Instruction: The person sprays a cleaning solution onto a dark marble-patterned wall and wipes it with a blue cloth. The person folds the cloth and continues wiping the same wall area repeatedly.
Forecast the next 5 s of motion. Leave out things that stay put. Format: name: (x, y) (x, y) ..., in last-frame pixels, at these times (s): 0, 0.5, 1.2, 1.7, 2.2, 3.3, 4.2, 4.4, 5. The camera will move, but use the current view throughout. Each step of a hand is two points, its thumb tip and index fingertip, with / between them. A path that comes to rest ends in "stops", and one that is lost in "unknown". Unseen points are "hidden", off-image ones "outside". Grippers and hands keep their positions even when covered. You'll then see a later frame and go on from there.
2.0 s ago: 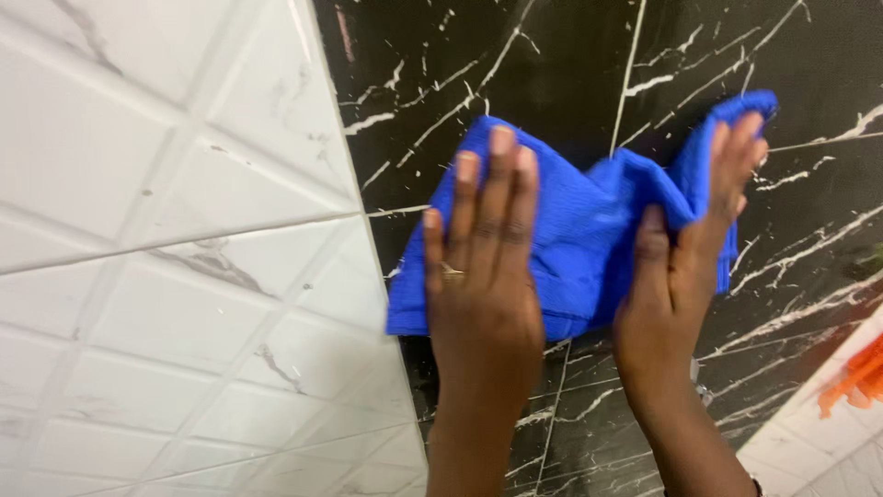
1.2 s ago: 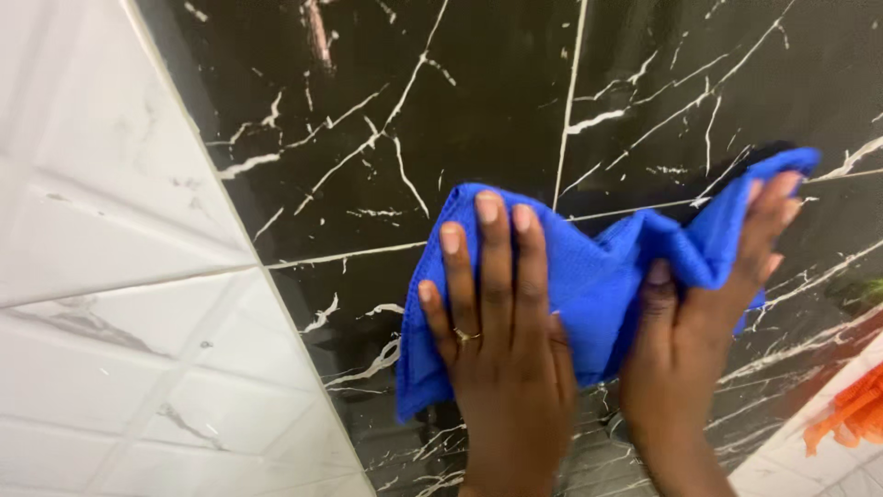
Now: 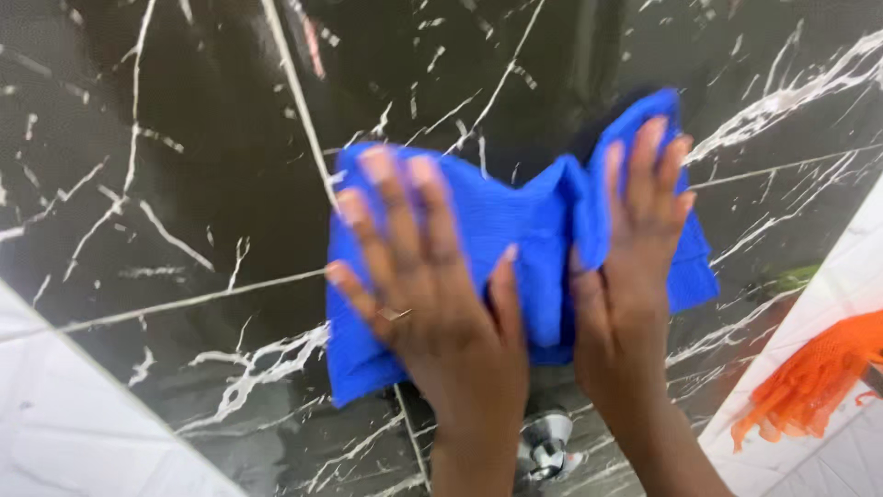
blue cloth: (531, 248) (684, 225) (624, 223) (630, 191) (558, 238) (481, 295) (418, 229) (381, 244) (408, 224)
left hand: (518, 255)/(439, 178) (627, 277)/(637, 182) (564, 259)/(547, 164) (574, 229)/(589, 121) (499, 267)/(488, 181) (435, 315)/(408, 233) (393, 267)/(330, 192) (339, 274)/(238, 220) (363, 254)/(274, 183)
right hand: (597, 249)/(629, 159) (706, 210)/(778, 125) (658, 214)/(766, 132) (648, 186)/(742, 100) (601, 229)/(666, 134) (516, 282)/(541, 194) (430, 269)/(453, 167) (405, 247)/(423, 141) (422, 253)/(475, 147)

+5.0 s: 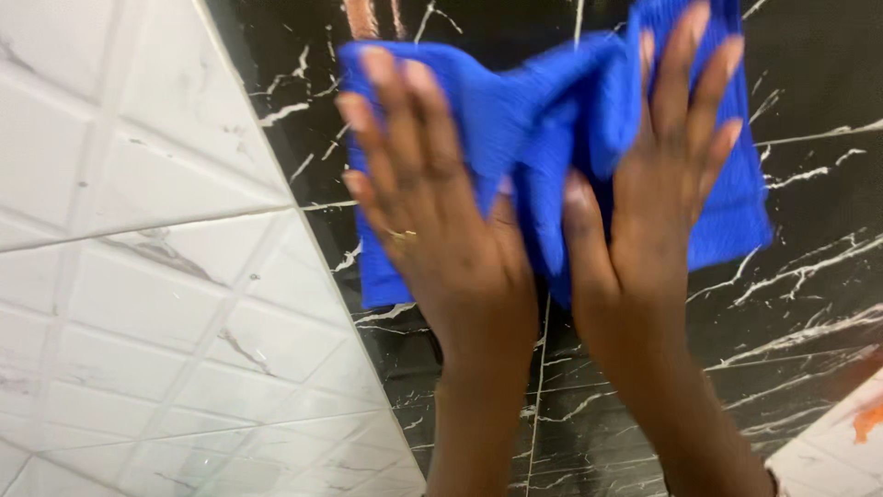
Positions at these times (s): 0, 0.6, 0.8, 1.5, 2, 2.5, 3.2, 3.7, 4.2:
blue cloth: (559, 152) (580, 136) (626, 175) (620, 185) (674, 152) (708, 129) (719, 153) (721, 155) (717, 140)
left hand: (505, 184)/(429, 107) (495, 158)/(430, 67) (583, 187)/(569, 96) (583, 190)/(569, 104) (654, 205)/(612, 123) (689, 153)/(668, 73) (674, 161)/(682, 80) (659, 168)/(682, 79) (675, 164)/(683, 76)
right hand: (572, 183)/(646, 64) (668, 162)/(770, 77) (645, 206)/(743, 138) (659, 203)/(713, 106) (711, 151)/(833, 65) (720, 144)/(806, 49) (788, 146)/(827, 103) (792, 166)/(827, 108) (757, 150)/(873, 69)

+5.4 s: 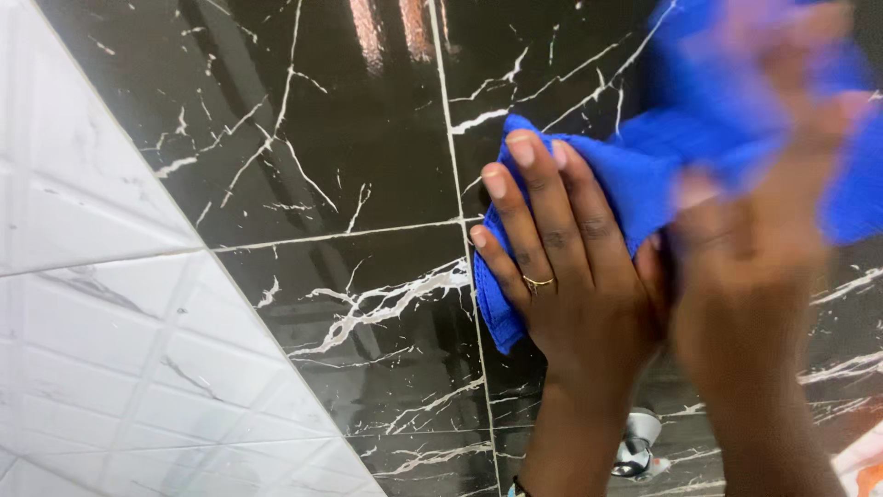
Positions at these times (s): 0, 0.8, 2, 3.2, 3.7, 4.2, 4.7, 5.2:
blue cloth: (669, 173) (667, 195) (661, 195) (669, 194) (688, 214) (655, 200) (687, 211) (664, 204)
left hand: (639, 221)/(555, 156) (650, 225)/(628, 148) (624, 210)/(585, 130) (620, 220)/(599, 141) (611, 223)/(590, 139) (609, 216)/(593, 137) (622, 227)/(600, 142) (615, 218)/(595, 137)
right hand: (748, 174)/(765, 127) (773, 165)/(764, 139) (723, 165)/(750, 116) (702, 230)/(721, 139) (752, 182)/(823, 88) (705, 211)/(750, 121) (774, 201)/(824, 150) (719, 205)/(784, 121)

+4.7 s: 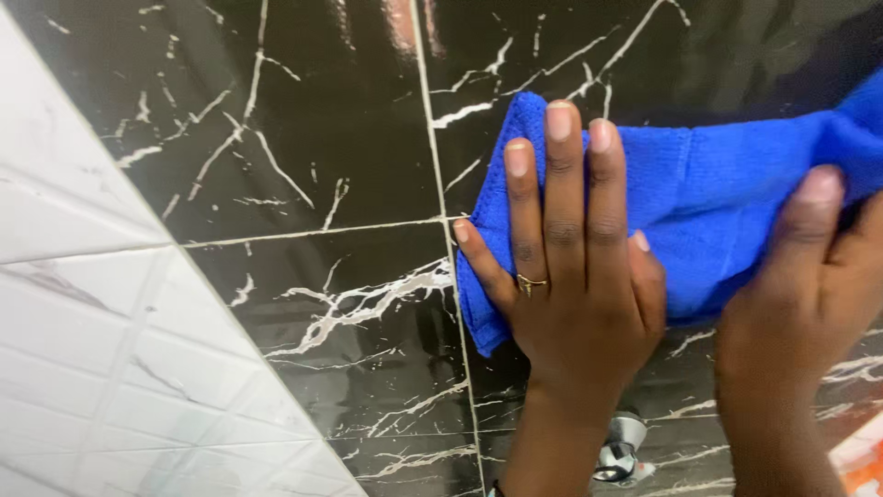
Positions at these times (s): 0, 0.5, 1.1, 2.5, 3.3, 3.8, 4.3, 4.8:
blue cloth: (690, 207) (665, 199) (680, 205) (678, 196) (674, 199) (705, 211) (716, 194) (759, 214)
left hand: (619, 224)/(595, 129) (610, 215)/(589, 123) (615, 219)/(595, 120) (618, 218)/(599, 117) (609, 218)/(591, 117) (627, 220)/(606, 120) (646, 221)/(610, 120) (657, 226)/(599, 129)
right hand: (786, 197)/(844, 140) (726, 201)/(803, 106) (729, 205)/(811, 129) (768, 204)/(807, 128) (790, 192)/(815, 131) (820, 200)/(858, 106) (843, 209)/outside (861, 168)/outside

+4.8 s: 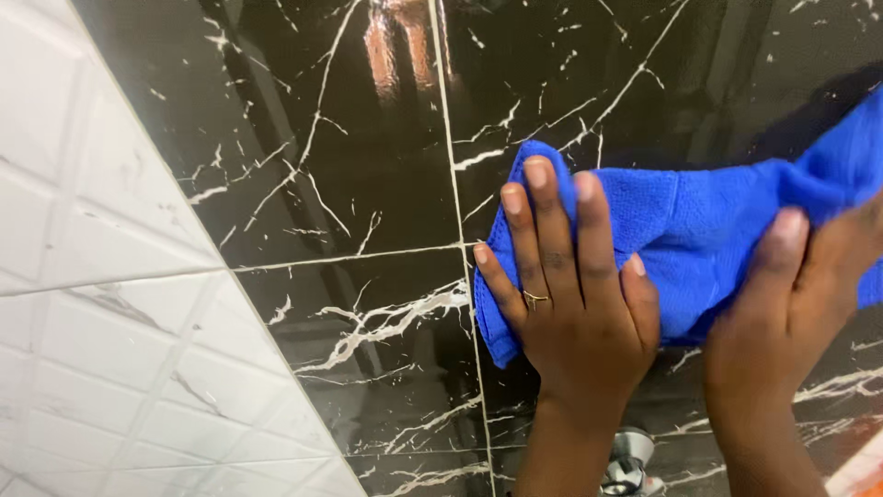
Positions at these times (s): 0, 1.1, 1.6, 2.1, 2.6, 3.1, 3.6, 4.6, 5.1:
blue cloth: (690, 242) (676, 232) (673, 224) (682, 204) (690, 189) (656, 208) (658, 233) (653, 227) (640, 218)
left hand: (617, 249)/(572, 177) (618, 246)/(594, 161) (612, 236)/(551, 143) (604, 224)/(537, 134) (648, 231)/(572, 137) (620, 233)/(574, 144) (599, 218)/(576, 145) (592, 226)/(577, 146) (590, 225)/(569, 147)
right hand: (756, 210)/(851, 138) (719, 245)/(830, 156) (735, 209)/(867, 124) (724, 166)/(841, 43) (775, 185)/(882, 68) (700, 226)/(789, 139) (700, 231)/(776, 161) (695, 251)/(768, 184) (666, 256)/(725, 165)

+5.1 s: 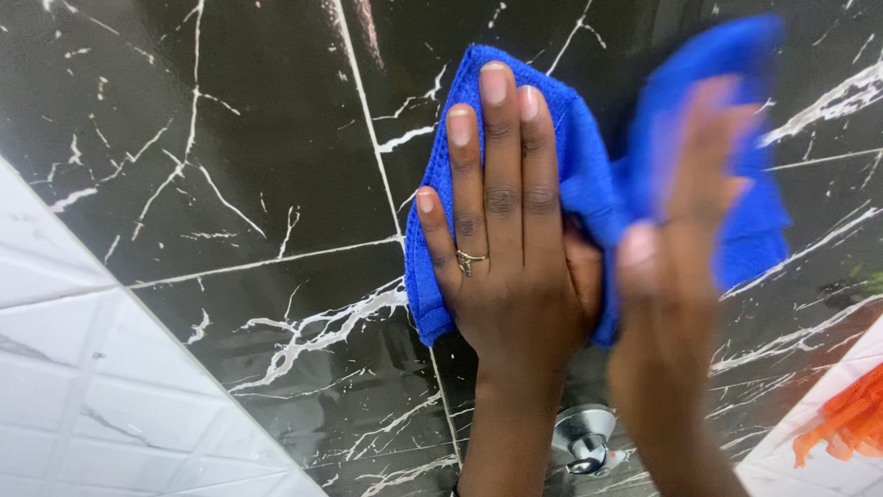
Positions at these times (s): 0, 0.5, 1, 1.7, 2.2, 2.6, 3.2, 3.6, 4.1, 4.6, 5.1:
blue cloth: (604, 186) (619, 174) (636, 196) (630, 201) (573, 197) (576, 198) (614, 196) (599, 189) (630, 202) (599, 200) (616, 199)
left hand: (545, 199)/(514, 101) (567, 206)/(524, 106) (547, 193)/(528, 97) (535, 199)/(513, 96) (548, 195)/(511, 107) (550, 192)/(512, 103) (540, 198)/(509, 100) (539, 207)/(511, 104) (543, 208)/(513, 106) (544, 205)/(513, 106) (566, 214)/(509, 117)
right hand: (637, 231)/(705, 111) (656, 223)/(722, 120) (693, 229)/(769, 123) (681, 200)/(777, 115) (605, 254)/(649, 135) (623, 260)/(674, 146) (654, 230)/(741, 126) (636, 232)/(697, 126) (685, 186)/(813, 108) (651, 221)/(731, 120) (680, 204)/(772, 121)

